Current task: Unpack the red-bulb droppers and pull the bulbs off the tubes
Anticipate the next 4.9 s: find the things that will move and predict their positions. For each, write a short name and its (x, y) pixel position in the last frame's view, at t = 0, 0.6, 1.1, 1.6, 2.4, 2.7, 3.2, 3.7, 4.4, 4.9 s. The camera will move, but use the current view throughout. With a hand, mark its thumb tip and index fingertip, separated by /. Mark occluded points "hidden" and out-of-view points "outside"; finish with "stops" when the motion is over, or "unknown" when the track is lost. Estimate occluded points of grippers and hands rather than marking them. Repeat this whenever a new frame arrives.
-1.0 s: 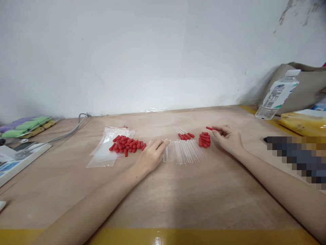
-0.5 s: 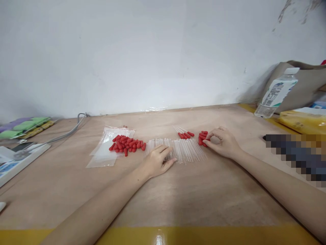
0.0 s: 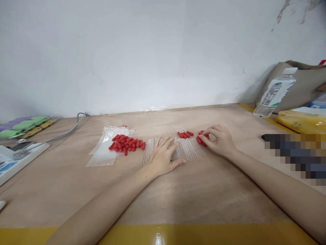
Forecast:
red rubber bulb: (190, 133) (191, 134) (192, 125) (186, 156) (200, 144) (204, 139) (216, 128) (207, 132) (202, 133) hidden
clear dropper tube: (182, 129) (183, 130) (181, 117) (178, 156) (177, 158) (164, 147) (169, 138) (176, 151) hidden hidden
left hand: (185, 162)/(181, 143) (199, 170)/(185, 137) (199, 160)/(185, 135) (173, 159)/(179, 153) (174, 160)/(179, 158) (163, 150)/(166, 149) (164, 143)/(170, 140) (175, 150)/(177, 149) (185, 164)/(179, 149) (184, 164)/(180, 149)
right hand: (202, 136)/(204, 137) (188, 132)/(193, 135) (192, 125)/(192, 124) (189, 156)/(184, 154) (186, 160)/(180, 159) (203, 144)/(199, 140) (215, 129)/(216, 127) (209, 131)/(210, 132) (203, 126)/(203, 128) (184, 132)/(188, 135)

